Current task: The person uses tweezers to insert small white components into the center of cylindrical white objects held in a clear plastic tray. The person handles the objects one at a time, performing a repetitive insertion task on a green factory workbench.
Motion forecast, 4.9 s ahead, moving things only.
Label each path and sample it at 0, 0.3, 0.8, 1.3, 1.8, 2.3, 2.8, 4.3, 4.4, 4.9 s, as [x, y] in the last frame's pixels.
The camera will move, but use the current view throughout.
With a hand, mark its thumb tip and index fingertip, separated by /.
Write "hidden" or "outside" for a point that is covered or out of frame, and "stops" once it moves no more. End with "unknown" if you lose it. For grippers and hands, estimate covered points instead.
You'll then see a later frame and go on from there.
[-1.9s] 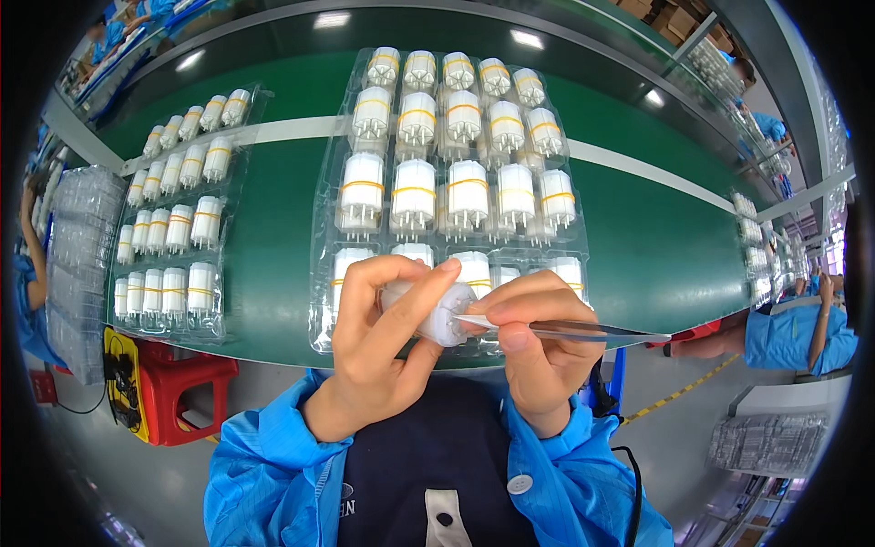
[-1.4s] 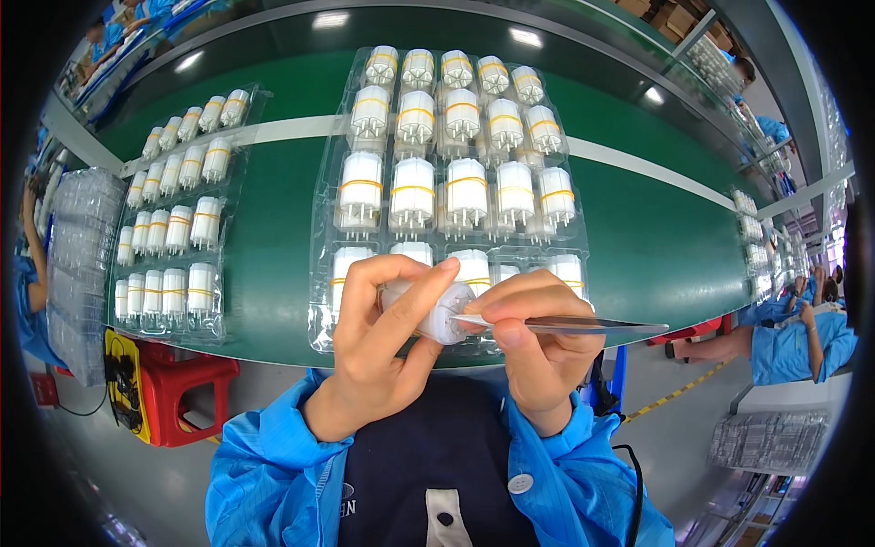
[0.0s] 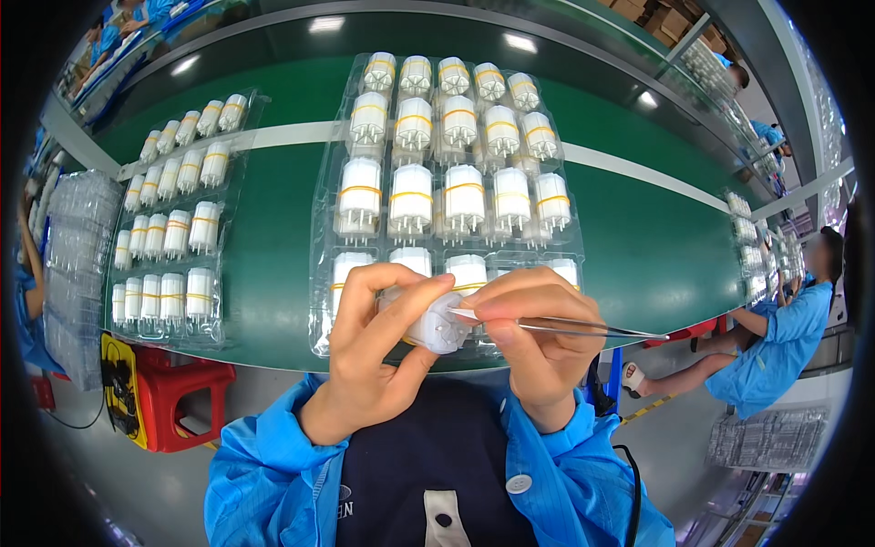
metal tweezers with white tips: [558, 325] [546, 338] [560, 333] [542, 341] [541, 332] [532, 347] [546, 332] [546, 325] [558, 317] [548, 323]
left hand: [436, 337]/[449, 279] [423, 333]/[442, 280] [432, 334]/[429, 265] [420, 330]/[439, 260] [423, 330]/[445, 262] [432, 326]/[443, 257] [433, 338]/[454, 266] [439, 337]/[431, 274] [435, 339]/[438, 269] [425, 334]/[438, 267]
right hand: [479, 323]/[480, 305] [461, 325]/[458, 309] [480, 336]/[485, 306] [463, 338]/[465, 315] [463, 337]/[465, 320] [451, 343]/[455, 320] [470, 339]/[469, 314] [474, 332]/[474, 306] [485, 325]/[484, 302] [473, 329]/[475, 307]

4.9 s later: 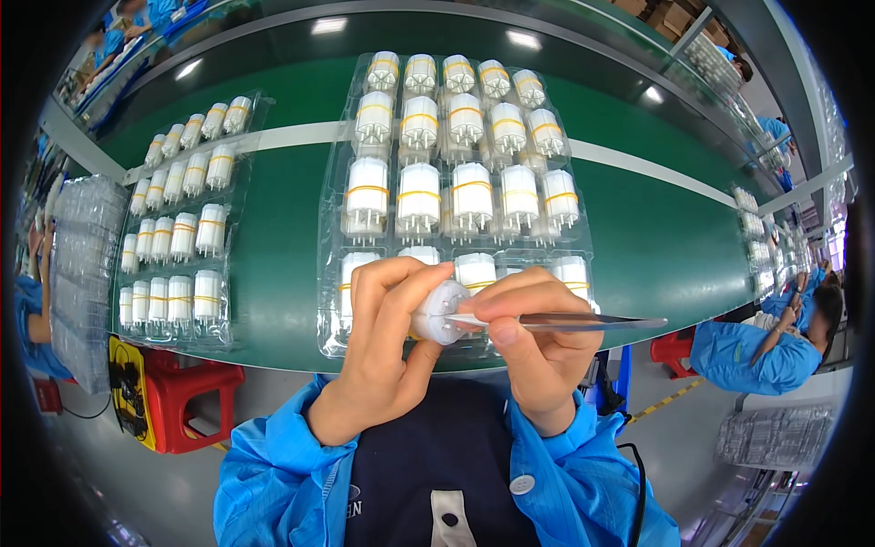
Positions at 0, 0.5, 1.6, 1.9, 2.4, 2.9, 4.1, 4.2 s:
left hand: [434, 333]/[446, 266] [433, 324]/[441, 262] [442, 356]/[456, 279] [442, 357]/[457, 281] [430, 346]/[452, 278] [445, 340]/[440, 275] [431, 328]/[441, 271] [431, 329]/[441, 271]
right hand: [483, 328]/[484, 306] [481, 320]/[483, 302] [485, 343]/[484, 317] [484, 330]/[484, 313] [469, 323]/[466, 309] [477, 327]/[475, 295] [488, 319]/[486, 302] [488, 319]/[485, 303]

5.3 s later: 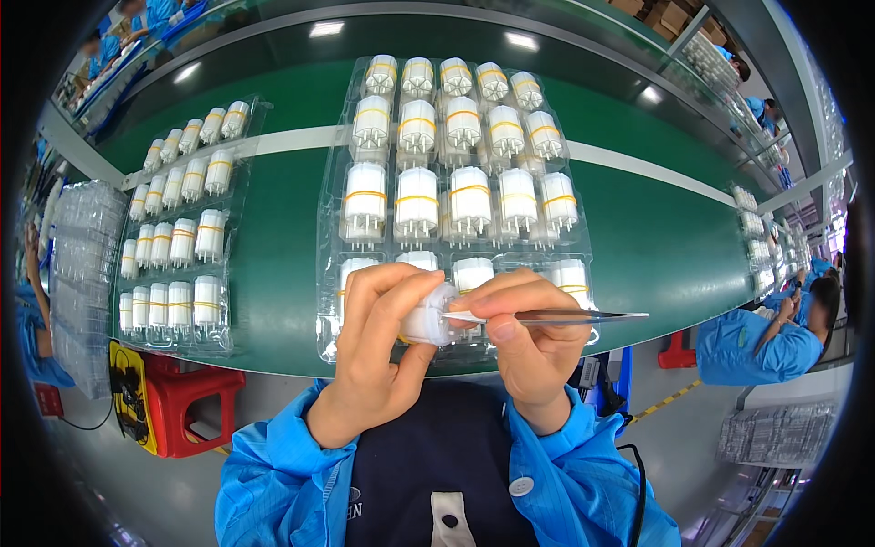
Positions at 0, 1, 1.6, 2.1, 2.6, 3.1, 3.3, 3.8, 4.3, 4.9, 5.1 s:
metal tweezers with white tips: [547, 317] [557, 331] [558, 333] [561, 322] [547, 327] [562, 331] [568, 337] [560, 329] [559, 318] [554, 314] [554, 306]
white cylindrical bundle with yellow rubber band: [427, 315] [430, 331] [429, 333] [432, 332] [428, 327] [435, 317] [439, 319] [437, 316] [433, 312] stops
left hand: [427, 336]/[437, 275] [432, 360]/[446, 290] [439, 363]/[446, 294] [437, 360]/[448, 291] [430, 353]/[446, 290] [437, 340]/[440, 278] [441, 338]/[450, 277] [438, 331]/[447, 272] [426, 333]/[450, 267] stops
right hand: [482, 324]/[478, 304] [482, 342]/[480, 315] [482, 343]/[479, 320] [483, 329]/[484, 312] [478, 325]/[475, 307] [492, 332]/[493, 310] [497, 335]/[499, 313] [483, 330]/[484, 309] [492, 323]/[489, 306] [483, 322]/[482, 308] [483, 318]/[481, 305]

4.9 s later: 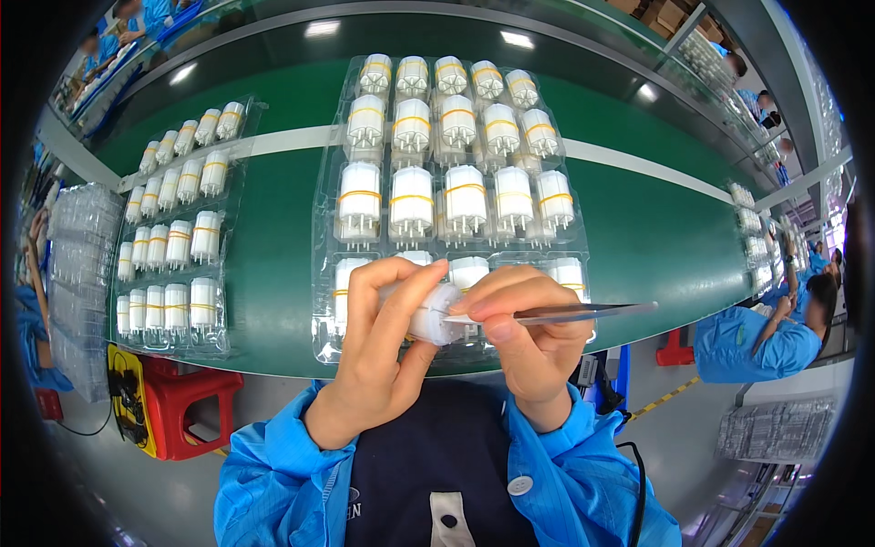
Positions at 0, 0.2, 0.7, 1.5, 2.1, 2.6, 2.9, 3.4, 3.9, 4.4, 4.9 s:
metal tweezers with white tips: [551, 313] [551, 305] [545, 329] [551, 333] [545, 328] [627, 278] [649, 285] [660, 298] [655, 294] [622, 337] [566, 350]
white cylindrical bundle with yellow rubber band: [429, 312] [427, 310] [427, 314] [426, 325] [428, 324] [417, 317] [444, 308] [488, 293] [523, 280] stops
white cylindrical bundle with yellow rubber band: [567, 280] [567, 280] [567, 280] [567, 280] [567, 280] [567, 280] [567, 280] [567, 280] [575, 302] [453, 326] [434, 325]
left hand: [426, 335]/[443, 266] [423, 337]/[442, 269] [428, 338]/[438, 273] [443, 359]/[443, 280] [443, 352]/[445, 279] [441, 360]/[425, 269] [474, 337]/[452, 261] [549, 291]/[540, 238] [567, 335]/[578, 289] [469, 347]/[461, 277] [456, 339]/[458, 271]
right hand: [478, 322]/[477, 308] [479, 318]/[477, 305] [467, 333]/[469, 316] [468, 336]/[469, 318] [466, 319]/[464, 305] [613, 275]/[594, 247] [637, 275]/[620, 252] [648, 289]/[636, 269] [649, 281]/[632, 261] [577, 350]/[576, 302] [483, 355]/[483, 331]

